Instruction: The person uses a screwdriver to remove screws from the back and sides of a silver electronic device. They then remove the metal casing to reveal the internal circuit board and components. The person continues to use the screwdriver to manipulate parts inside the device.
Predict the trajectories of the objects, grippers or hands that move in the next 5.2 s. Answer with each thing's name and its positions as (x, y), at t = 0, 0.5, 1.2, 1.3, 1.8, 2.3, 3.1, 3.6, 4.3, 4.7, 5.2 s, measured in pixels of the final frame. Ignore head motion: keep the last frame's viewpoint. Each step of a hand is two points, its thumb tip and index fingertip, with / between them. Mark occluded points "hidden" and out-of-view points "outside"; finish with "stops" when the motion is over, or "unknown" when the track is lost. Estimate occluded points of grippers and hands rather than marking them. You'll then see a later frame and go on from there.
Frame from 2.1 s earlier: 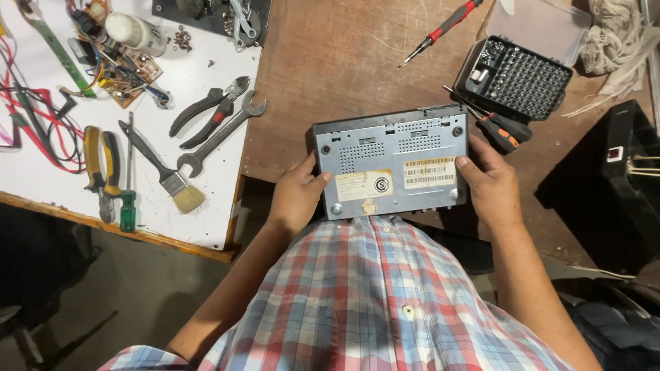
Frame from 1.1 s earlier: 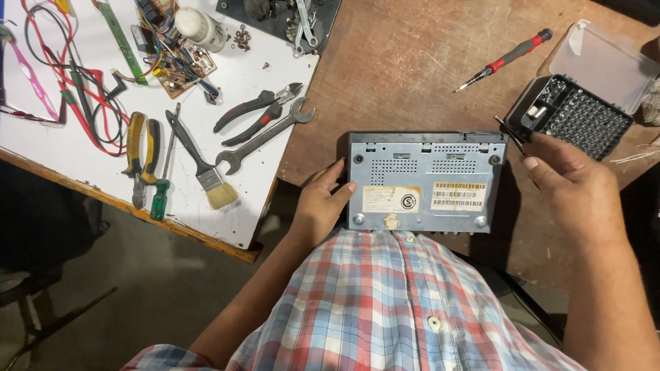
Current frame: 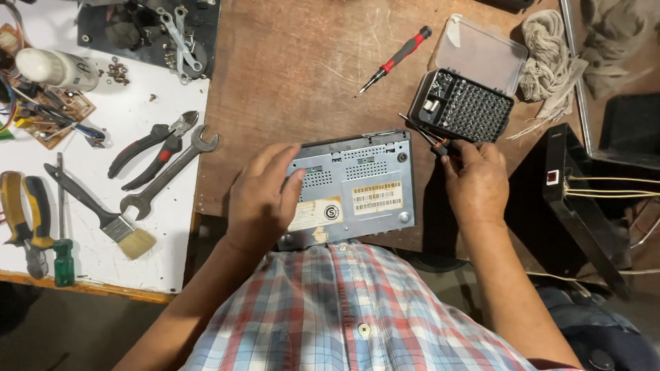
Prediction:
silver electronic device: (345, 191) (335, 187) stops
black and orange screwdriver: (438, 148) (432, 161) (427, 192) (429, 192) (432, 187) (431, 185) (414, 184) (433, 188) (427, 185) (428, 170) (425, 172)
left hand: (303, 172)/(297, 148) (391, 163)/(386, 126) (395, 172)/(387, 127) stops
right hand: (446, 160)/(457, 144) (435, 176)/(448, 163) (427, 196)/(425, 182) (427, 201)/(428, 185) (431, 199)/(428, 174) (432, 199)/(429, 172) (414, 204)/(415, 190) (435, 191)/(423, 181) (424, 193)/(425, 179) (427, 172)/(420, 169) (430, 180)/(424, 173)

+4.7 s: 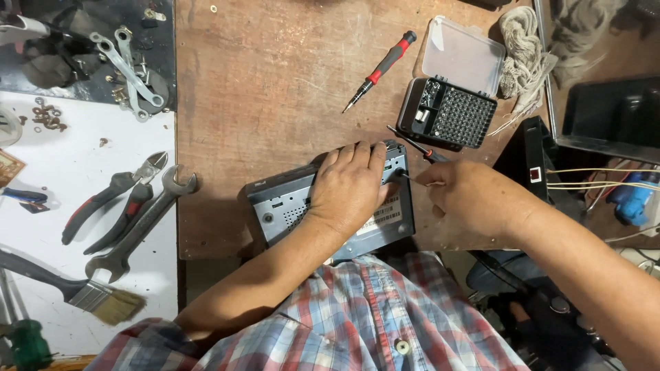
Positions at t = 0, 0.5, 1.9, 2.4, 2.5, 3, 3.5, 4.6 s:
silver electronic device: (333, 204) (332, 205) (334, 206) (334, 209) (334, 209) (335, 209) (335, 208) (344, 218)
black and orange screwdriver: (429, 183) (425, 185) (433, 192) (436, 193) (436, 192) (430, 196) (426, 178) (325, 242)
left hand: (390, 183)/(379, 145) (394, 185)/(379, 146) (397, 184)/(379, 144) (395, 185)/(380, 148) (393, 185)/(379, 148) (400, 191)/(380, 146) (376, 164)/(383, 148) (298, 212)/(268, 174)
right hand: (431, 189)/(420, 182) (434, 196)/(424, 186) (433, 202)/(430, 187) (437, 204)/(431, 185) (436, 203)/(428, 187) (446, 220)/(424, 184) (435, 179)/(428, 172) (320, 253)/(313, 226)

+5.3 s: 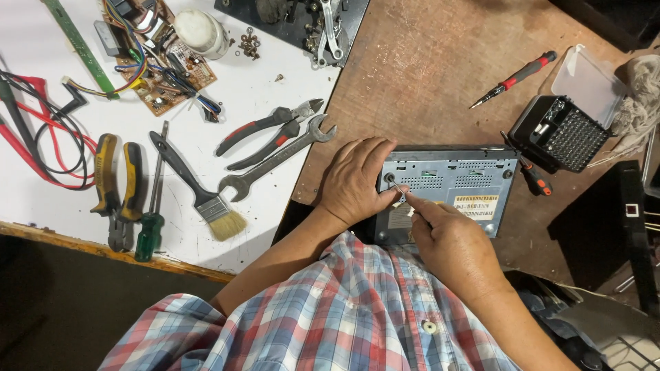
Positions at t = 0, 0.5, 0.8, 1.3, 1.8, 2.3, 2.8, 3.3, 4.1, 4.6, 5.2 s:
black and orange screwdriver: (417, 206) (412, 190) (415, 189) (424, 209) (417, 212) (413, 204) (410, 199) (413, 195) (409, 186) (391, 171) hidden
left hand: (407, 186)/(396, 137) (412, 186)/(398, 140) (410, 182)/(399, 138) (403, 183)/(398, 145) (404, 191)/(396, 142) (404, 191)/(394, 143) (407, 192)/(396, 144) (404, 186)/(395, 147) (410, 186)/(397, 142) (397, 177)/(391, 174) (394, 193)/(386, 182)
right hand: (412, 221)/(406, 199) (425, 202)/(415, 196) (414, 204)/(407, 192) (432, 243)/(414, 193) (417, 213)/(410, 193) (414, 221)/(412, 204) (423, 223)/(416, 209) (432, 214)/(414, 195) (430, 196)/(425, 202) (425, 195)/(416, 203) (379, 187)/(383, 140)

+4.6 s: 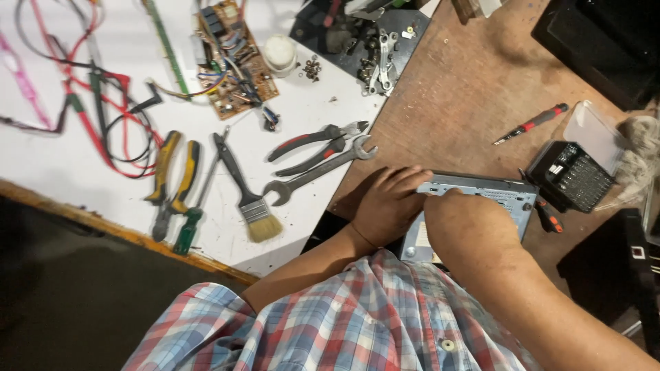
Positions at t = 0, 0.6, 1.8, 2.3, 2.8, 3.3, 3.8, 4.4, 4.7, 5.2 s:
silver electronic device: (469, 222) (473, 236) (473, 236) (478, 234) (478, 234) (474, 242) (456, 224) (463, 225) (459, 223) (454, 226)
black and orange screwdriver: (427, 196) hidden (452, 185) (448, 184) (452, 195) (466, 196) (462, 210) (465, 212) (466, 215) (457, 210)
large steel open-end wrench: (320, 170) (320, 170) (510, 221) (505, 212) (458, 119) stops
left hand: (432, 202)/(427, 199) (427, 217)/(418, 207) (464, 192)/(445, 199) (452, 188)/(448, 189) (471, 187)/(444, 205) (465, 208)/(453, 201) (443, 221)/(428, 171) (445, 224)/(430, 175) stops
right hand: (458, 220)/(448, 227) (422, 207)/(427, 166) (512, 247)/(524, 223) (504, 235)/(507, 215) (463, 130)/(468, 118) (509, 220)/(496, 210) (459, 219)/(459, 208) (488, 232)/(463, 211) (460, 222)/(461, 214) (471, 218)/(478, 223)

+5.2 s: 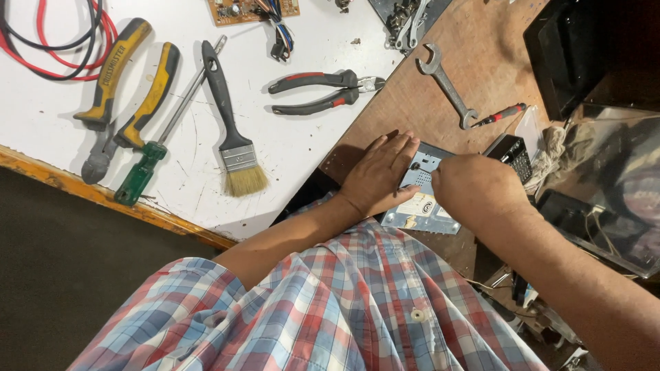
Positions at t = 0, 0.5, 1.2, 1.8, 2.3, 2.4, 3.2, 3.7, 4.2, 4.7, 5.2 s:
silver electronic device: (428, 189) (430, 190) (432, 197) (428, 185) (456, 221) (451, 223) (463, 198) (461, 193) (470, 198) (498, 206) (496, 203)
black and orange screwdriver: (433, 174) (441, 169) (433, 263) (470, 222) (491, 236) (491, 236) hidden hidden hidden hidden (466, 223)
left hand: (421, 186)/(420, 138) (418, 187)/(417, 136) (391, 167)/(396, 136) (392, 199)/(362, 189) (435, 221)/(400, 231) (428, 219)/(395, 232) (388, 198)/(411, 160) (404, 200)/(420, 166) (401, 204)/(420, 164) (487, 226)/(525, 180) (495, 223)/(522, 191)
right hand: (454, 182)/(457, 187) (463, 173)/(460, 180) (438, 256)/(432, 244) (461, 228)/(464, 218) (472, 240)/(462, 246) (471, 241)/(463, 243) (480, 220)/(507, 190) (470, 214)/(501, 192) (485, 220)/(516, 190) (480, 218)/(509, 183) (473, 219)/(477, 212)

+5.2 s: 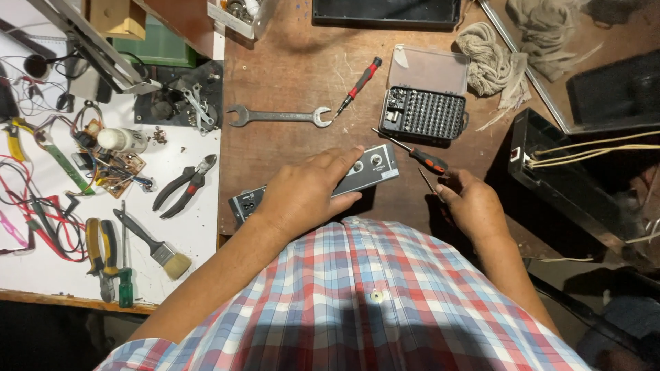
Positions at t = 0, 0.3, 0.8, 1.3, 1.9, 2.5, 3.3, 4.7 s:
black and orange screwdriver: (439, 197) (437, 199) (469, 115) (470, 98) (416, 117) (390, 128) (389, 129) hidden
left hand: (356, 198)/(359, 152) (356, 199)/(359, 151) (365, 202)/(363, 151) (364, 208)/(365, 154) (359, 202)/(365, 154) (357, 204)/(365, 156) (359, 204)/(366, 156) (358, 170)/(353, 153)
right hand: (436, 189)/(446, 177) (433, 207)/(443, 201) (475, 142)/(494, 105) (505, 99)/(516, 79) (414, 79)/(410, 69) (360, 108)/(371, 93) (362, 121)/(378, 114) (380, 190)/(384, 137)

